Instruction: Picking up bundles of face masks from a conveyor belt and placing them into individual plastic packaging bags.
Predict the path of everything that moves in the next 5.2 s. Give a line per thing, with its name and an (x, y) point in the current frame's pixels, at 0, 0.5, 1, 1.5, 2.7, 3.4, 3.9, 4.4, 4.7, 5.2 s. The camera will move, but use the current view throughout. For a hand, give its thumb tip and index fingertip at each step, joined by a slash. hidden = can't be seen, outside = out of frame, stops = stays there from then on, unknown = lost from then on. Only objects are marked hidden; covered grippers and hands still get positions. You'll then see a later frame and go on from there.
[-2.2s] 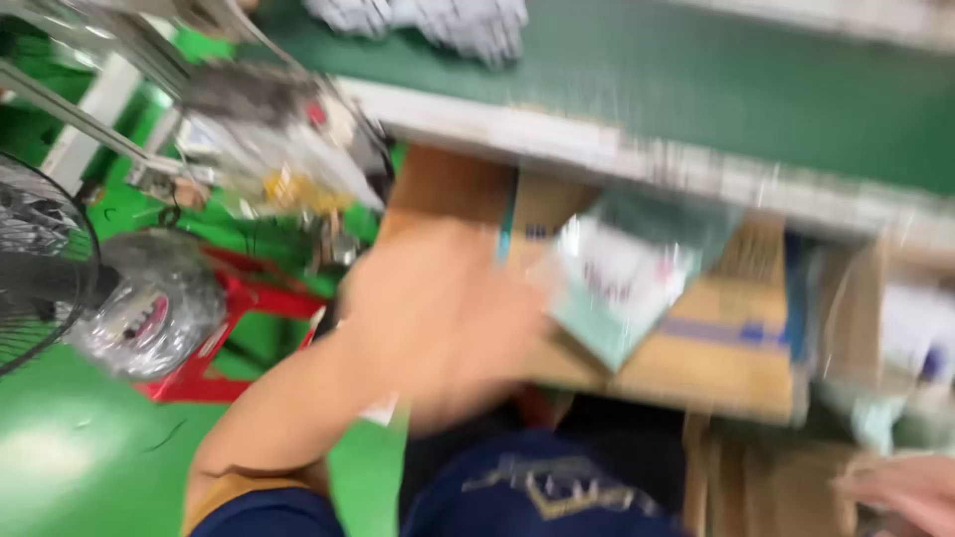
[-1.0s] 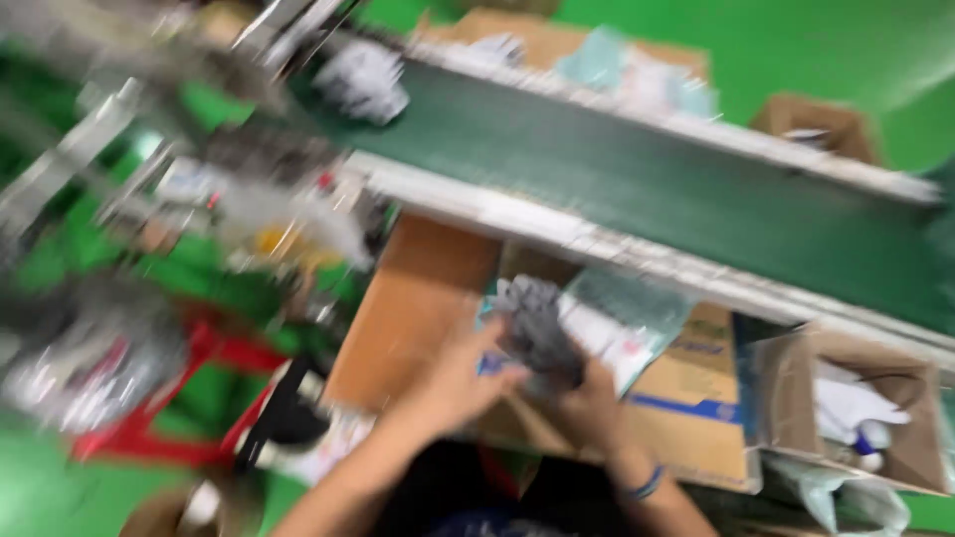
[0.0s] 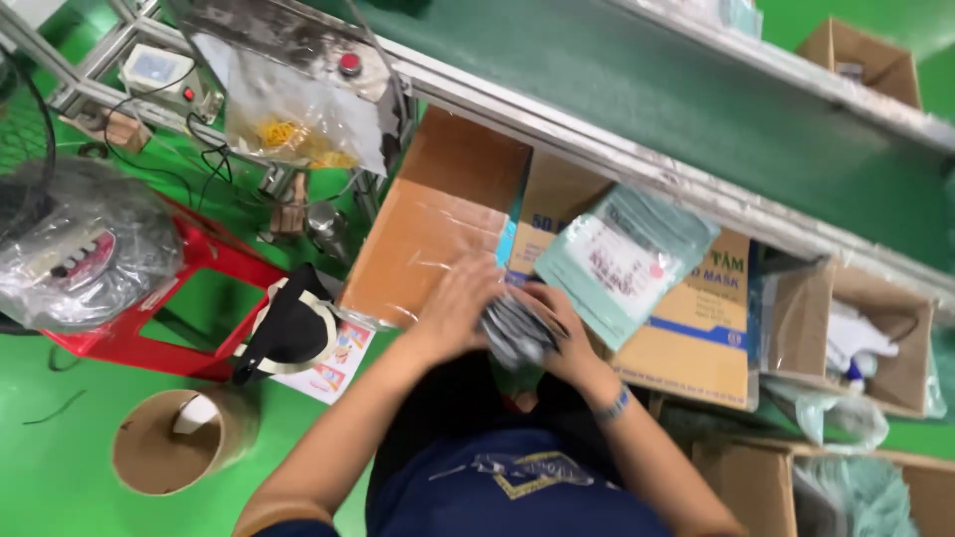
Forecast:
bundle of grey face masks: (518, 327) (517, 383) (545, 371) (550, 330) (621, 412) (582, 399) hidden hidden hidden hidden
bundle of grey face masks: outside outside outside outside outside outside outside (476, 11) (595, 105) (538, 283)
teal printed plastic bag: (624, 264) (624, 264) (620, 254) (617, 290) (637, 402) (596, 385) hidden hidden hidden hidden
left hand: (495, 340)/(502, 296) (489, 362)/(502, 328) (525, 364)/(544, 332) (530, 340)/(551, 308) (600, 377)/(608, 346) (537, 358)/(533, 348) (518, 179)/(516, 152) (494, 22)/(506, 4) (572, 128)/(586, 76) (530, 282)/(505, 175)
right hand: (517, 339)/(518, 296) (533, 375)/(529, 349) (579, 308)/(582, 302) (604, 287)/(593, 278) (623, 392)/(613, 377) (609, 408)/(602, 385) (754, 299)/(745, 296) (734, 344)/(725, 339) (607, 265)/(627, 222) (552, 309)/(550, 288)

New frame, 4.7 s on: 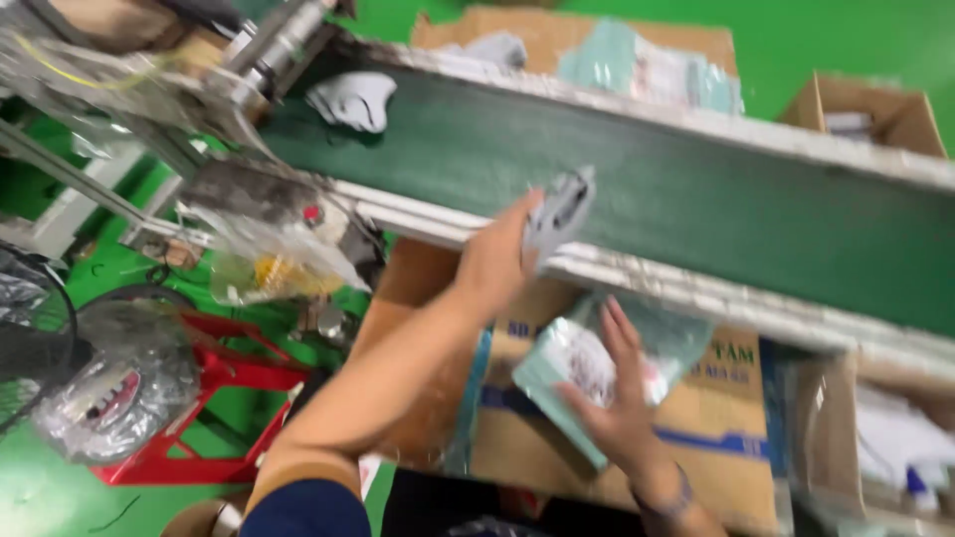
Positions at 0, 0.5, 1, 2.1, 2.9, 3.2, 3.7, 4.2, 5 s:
bundle of grey face masks: (558, 213) (516, 394) (511, 493) (523, 436) (486, 400) (482, 405) (512, 415) (532, 421) (537, 478)
left hand: (535, 240)/(540, 193) (492, 408)/(452, 312) (496, 534)/(489, 423) (517, 428)/(512, 405) (476, 447)/(471, 360) (478, 429)/(476, 381) (478, 487)/(486, 397) (498, 444)/(513, 413) (535, 477)/(545, 447)
right hand: (581, 376)/(598, 332) (531, 421)/(529, 397) outside/(527, 504) (559, 421)/(542, 395) (488, 439)/(503, 377) (487, 448)/(505, 376) (514, 441)/(512, 419) (531, 488)/(531, 435) (578, 388)/(577, 371)

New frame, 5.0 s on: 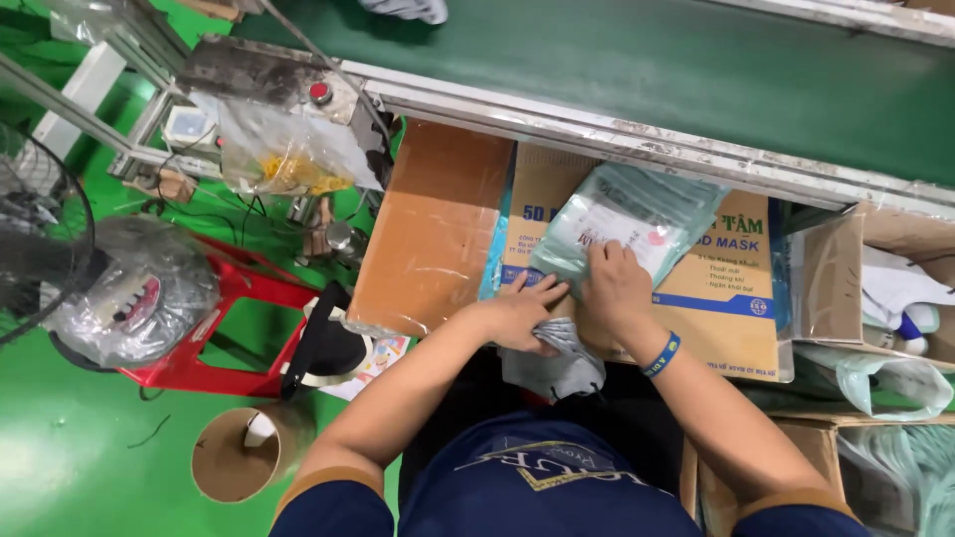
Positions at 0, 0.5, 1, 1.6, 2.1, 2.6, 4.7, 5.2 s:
bundle of grey face masks: (552, 362) (549, 313) (619, 290) (628, 387) (607, 378) (587, 382) hidden hidden
bundle of grey face masks: (404, 9) (404, 9) (404, 9) (404, 9) (404, 9) (404, 9) outside outside
teal printed plastic bag: (627, 234) (620, 297) (622, 287) (630, 377) (616, 372) (612, 373) hidden hidden
left hand: (551, 361)/(558, 337) (540, 313)/(553, 294) (577, 319)/(591, 306) (602, 345)/(601, 306) (580, 370)/(583, 355) (528, 367)/(528, 357) (477, 80)/(494, 12) (490, 16)/outside
right hand: (590, 276)/(588, 260) (603, 290)/(584, 280) (578, 335)/(576, 285) (637, 357)/(628, 342) (636, 355)/(627, 351) (639, 370)/(637, 362) (773, 325)/(768, 315) (626, 258)/(630, 237)

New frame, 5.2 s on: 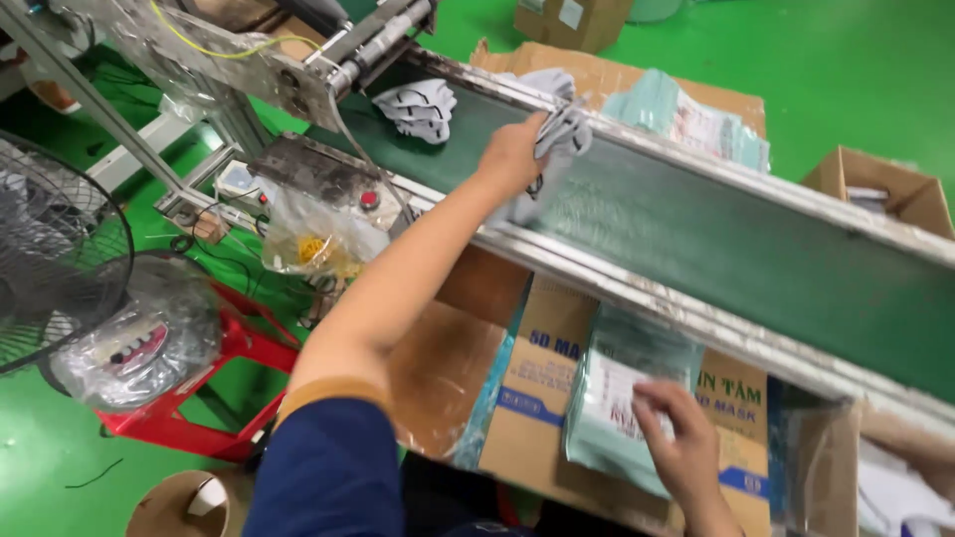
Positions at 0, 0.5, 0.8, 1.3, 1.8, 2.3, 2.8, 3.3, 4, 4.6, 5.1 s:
bundle of grey face masks: (549, 152) (554, 372) (512, 370) (475, 400) (504, 405) (580, 491) (591, 519) (604, 406) (628, 472) outside (584, 511)
teal printed plastic bag: (633, 400) (633, 400) (633, 400) (633, 400) (633, 400) (633, 400) (659, 399) (699, 440) (635, 474) (633, 535) (599, 505)
left hand: (540, 163)/(543, 142) (532, 383)/(520, 286) (500, 421)/(518, 352) (474, 420)/(477, 355) (481, 458)/(495, 379) (536, 468)/(571, 425) (562, 471)/(573, 455) (585, 424)/(584, 406) (582, 471)/(606, 445) (593, 487)/(598, 477) (564, 475)/(558, 456)
right hand: (630, 409)/(636, 389) (554, 396)/(559, 360) (523, 403)/(533, 359) (481, 411)/(491, 360) (515, 429)/(513, 402) (640, 453)/(641, 428) (634, 428)/(620, 409) (606, 428)/(618, 392) (570, 520)/(577, 497) (632, 497)/(624, 486) (618, 523)/(610, 489)

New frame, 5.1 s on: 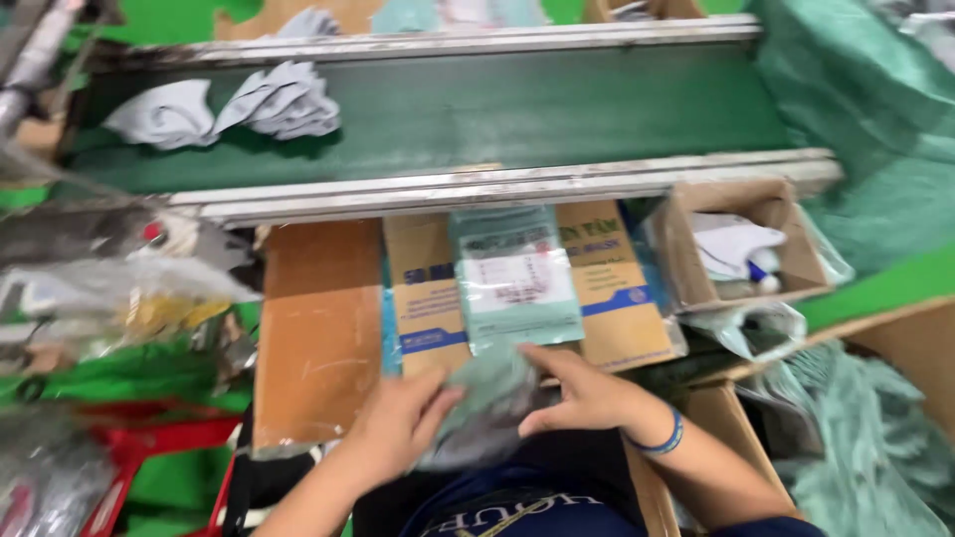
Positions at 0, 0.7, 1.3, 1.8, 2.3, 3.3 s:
bundle of grey face masks: (281, 101) (259, 113) (408, 210) (369, 363) (409, 321) (526, 414)
left hand: (464, 395)/(453, 382) (305, 153)/(270, 78) (418, 243)/(385, 204) (395, 388)/(372, 307) (390, 404)/(373, 333) (506, 406)/(509, 374)
right hand: (533, 407)/(517, 383) (700, 262)/(687, 268) (431, 337)/(447, 255) (413, 364)/(404, 323) (414, 372)/(406, 349) (527, 312)/(516, 296)

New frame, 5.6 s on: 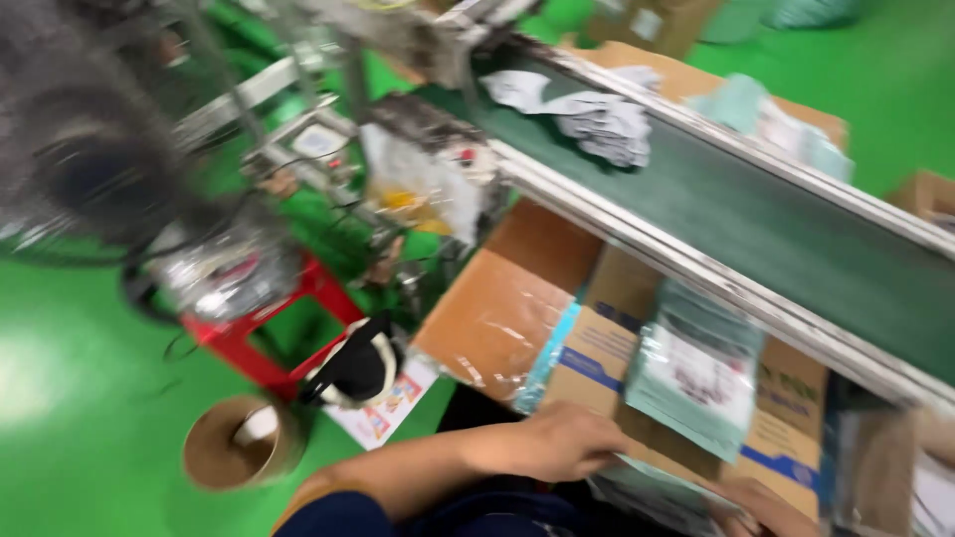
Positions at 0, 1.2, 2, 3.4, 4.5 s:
bundle of grey face masks: (601, 127) (621, 110) (724, 266) (653, 348) (673, 448)
left hand: (619, 480)/(631, 469) (580, 169)/(604, 107) (610, 317)/(594, 295) (560, 384)/(571, 338) (580, 412)/(612, 408)
right hand: (712, 509)/(710, 493) (805, 457)/(788, 448) (622, 369)/(666, 311) (598, 399)/(615, 365) (692, 391)/(687, 380)

